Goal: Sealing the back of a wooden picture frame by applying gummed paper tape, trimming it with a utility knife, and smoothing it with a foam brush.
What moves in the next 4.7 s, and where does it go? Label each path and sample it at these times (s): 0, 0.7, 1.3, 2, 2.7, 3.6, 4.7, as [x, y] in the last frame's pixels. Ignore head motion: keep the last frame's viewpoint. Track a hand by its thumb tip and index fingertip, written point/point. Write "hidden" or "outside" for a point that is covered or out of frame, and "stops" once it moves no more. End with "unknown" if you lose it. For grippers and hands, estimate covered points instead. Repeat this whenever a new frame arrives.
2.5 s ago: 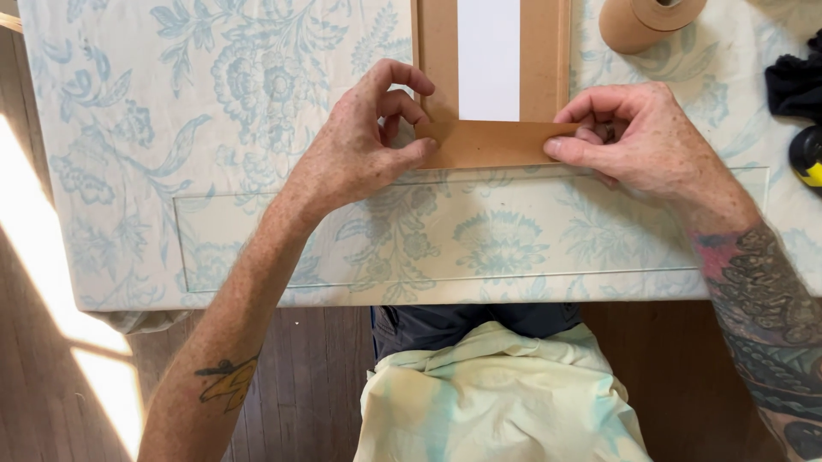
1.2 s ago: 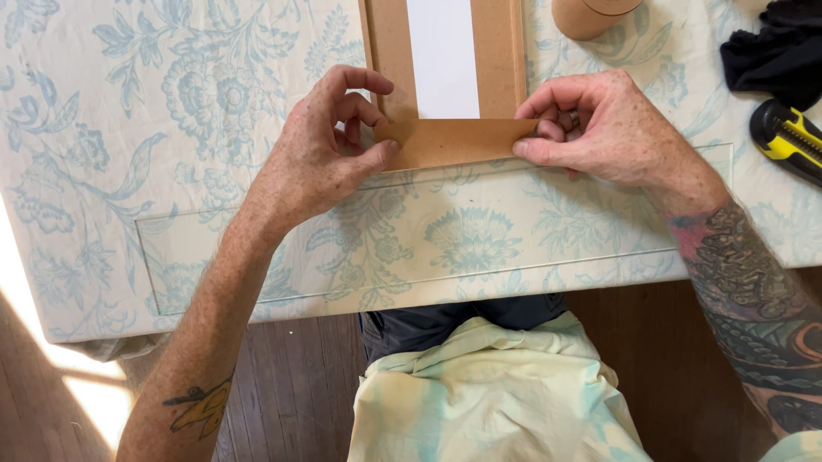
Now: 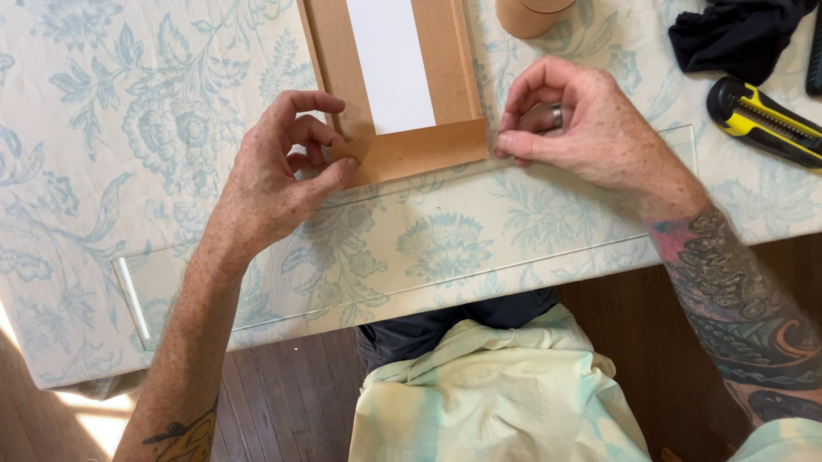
left hand: [347, 165]/[342, 118] [334, 171]/[329, 118] [336, 181]/[331, 121] [338, 186]/[332, 127] [341, 203]/[329, 194] [320, 189]/[333, 199] [368, 205]/[356, 182]
right hand: [494, 145]/[508, 120] [486, 158]/[496, 124] [488, 157]/[499, 119] [489, 157]/[502, 119] [492, 161]/[505, 119] [491, 161]/[502, 153] [449, 218]/[440, 192]

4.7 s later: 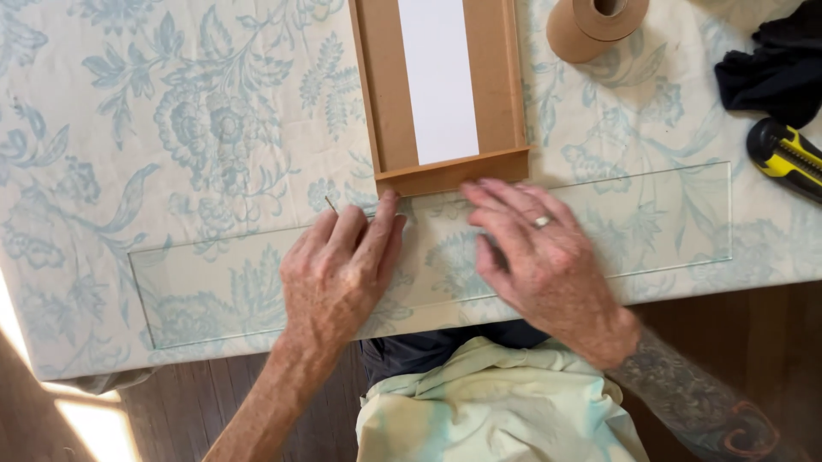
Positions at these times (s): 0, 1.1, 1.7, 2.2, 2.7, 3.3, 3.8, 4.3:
left hand: [400, 217]/[391, 193] [315, 120]/[293, 70] [364, 68]/[327, 4] [354, 67]/[330, 18] [355, 72]/[322, 12] [348, 93]/[326, 7] [357, 95]/[318, 50] [364, 101]/[324, 39]
right hand: [480, 236]/[474, 209] [561, 90]/[555, 57] [501, 21]/[486, 13] [552, 31]/[520, 17] [494, 31]/[481, 22] [517, 43]/[483, 29] [522, 61]/[500, 37] [534, 76]/[489, 35]

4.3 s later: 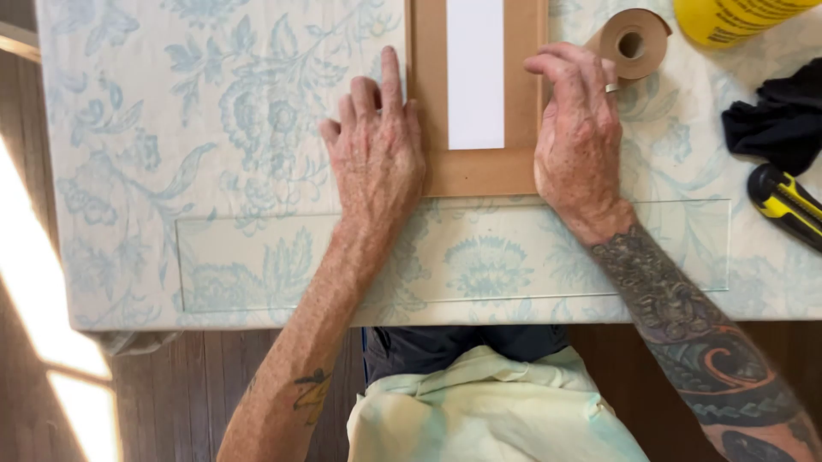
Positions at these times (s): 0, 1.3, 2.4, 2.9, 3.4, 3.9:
left hand: [410, 109]/[385, 52] [414, 236]/[406, 191] [356, 94]/[356, 11] [615, 321]/[616, 212] outside outside
right hand: [565, 102]/[531, 63] [612, 228]/[630, 178] [591, 65]/[573, 38] outside outside outside

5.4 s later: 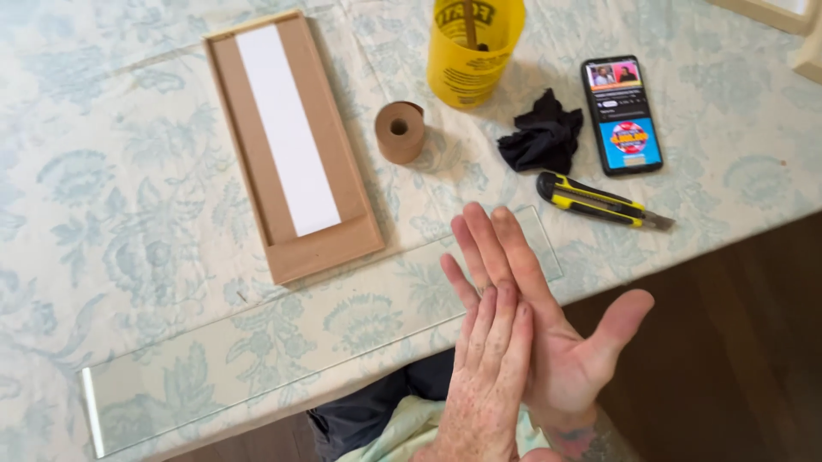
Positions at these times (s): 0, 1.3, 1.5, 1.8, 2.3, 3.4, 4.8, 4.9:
yellow and black utility knife: [600, 203] [600, 203] [600, 203] [600, 203] [576, 253] [350, 313] stops
left hand: [551, 459]/[522, 311] [506, 361]/[467, 240] [557, 447]/[540, 328] [287, 305]/[261, 285] [291, 280]/[285, 278] [259, 251]/[266, 259] stops
right hand: [645, 312]/[493, 216] [389, 422]/[373, 310] [516, 296]/[499, 214] [606, 225]/[603, 167] [560, 241]/[547, 222] [313, 291]/[304, 276] stops

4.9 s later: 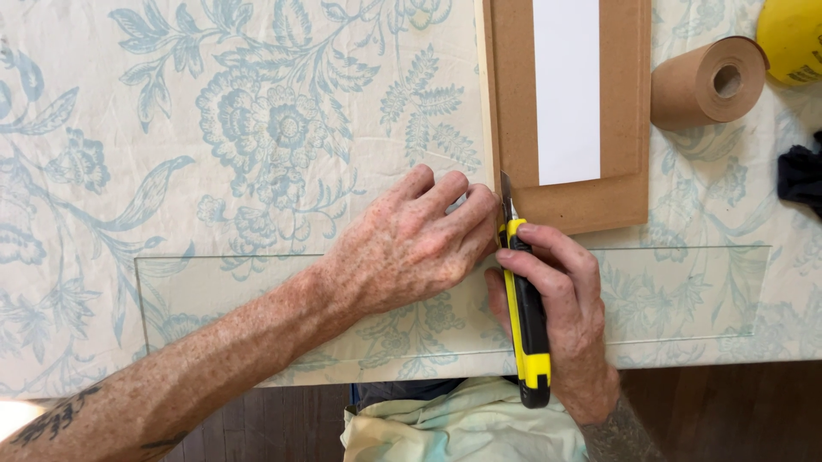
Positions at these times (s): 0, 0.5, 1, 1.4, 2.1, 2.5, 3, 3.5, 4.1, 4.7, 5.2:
yellow and black utility knife: [527, 305] [529, 309] [529, 315] [530, 312] [530, 333] [533, 346] [543, 369] [784, 307] outside [684, 352] [642, 317]
left hand: [482, 208]/[476, 210] [482, 210]/[477, 211] [485, 211]/[477, 214] [486, 211]/[478, 212] [494, 213]/[472, 217] [498, 213]/[477, 214] [502, 213]/[476, 214] [508, 220]/[490, 207] [661, 171]/[620, 186] [652, 139]/[651, 148] [662, 135]/[655, 147]
right hand: [498, 273]/[510, 254] [498, 277]/[512, 255] [499, 281]/[514, 261] [499, 280]/[514, 260] [498, 297]/[513, 279] [502, 308]/[516, 291] [504, 334]/[521, 309] [733, 283]/[680, 285] [751, 373]/[708, 346] [647, 322]/[632, 293] [600, 280]/[608, 259]

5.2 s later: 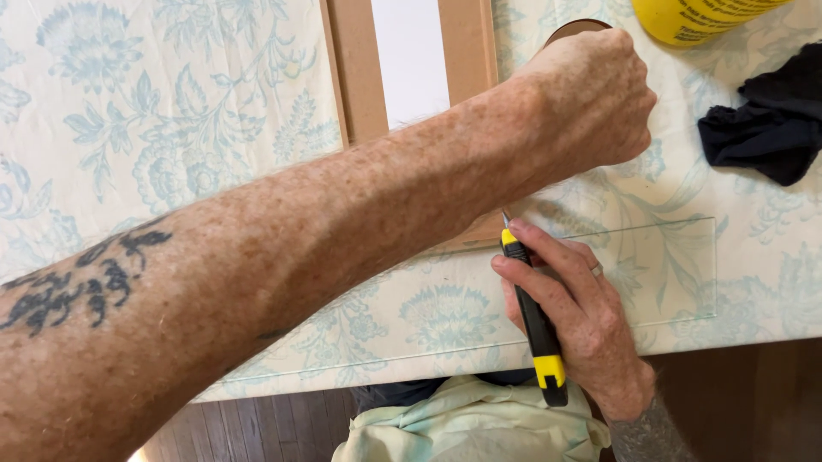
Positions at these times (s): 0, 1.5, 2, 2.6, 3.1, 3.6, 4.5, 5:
yellow and black utility knife: [533, 314] [522, 303] [524, 300] [523, 302] [522, 304] [526, 311] [526, 342] [564, 365]
left hand: [573, 120]/[573, 132] [586, 133]/[600, 118] [587, 129]/[605, 118] [576, 138]/[598, 127] [582, 139]/[602, 126] [572, 135]/[593, 126] [556, 132]/[578, 137] [577, 127]/[571, 118]
right hand: [508, 279]/[499, 259] [497, 267]/[506, 245] [497, 266]/[508, 243] [497, 270]/[510, 247] [498, 272]/[510, 250] [498, 280]/[511, 256] [498, 310]/[512, 284] [528, 336]/[558, 300]

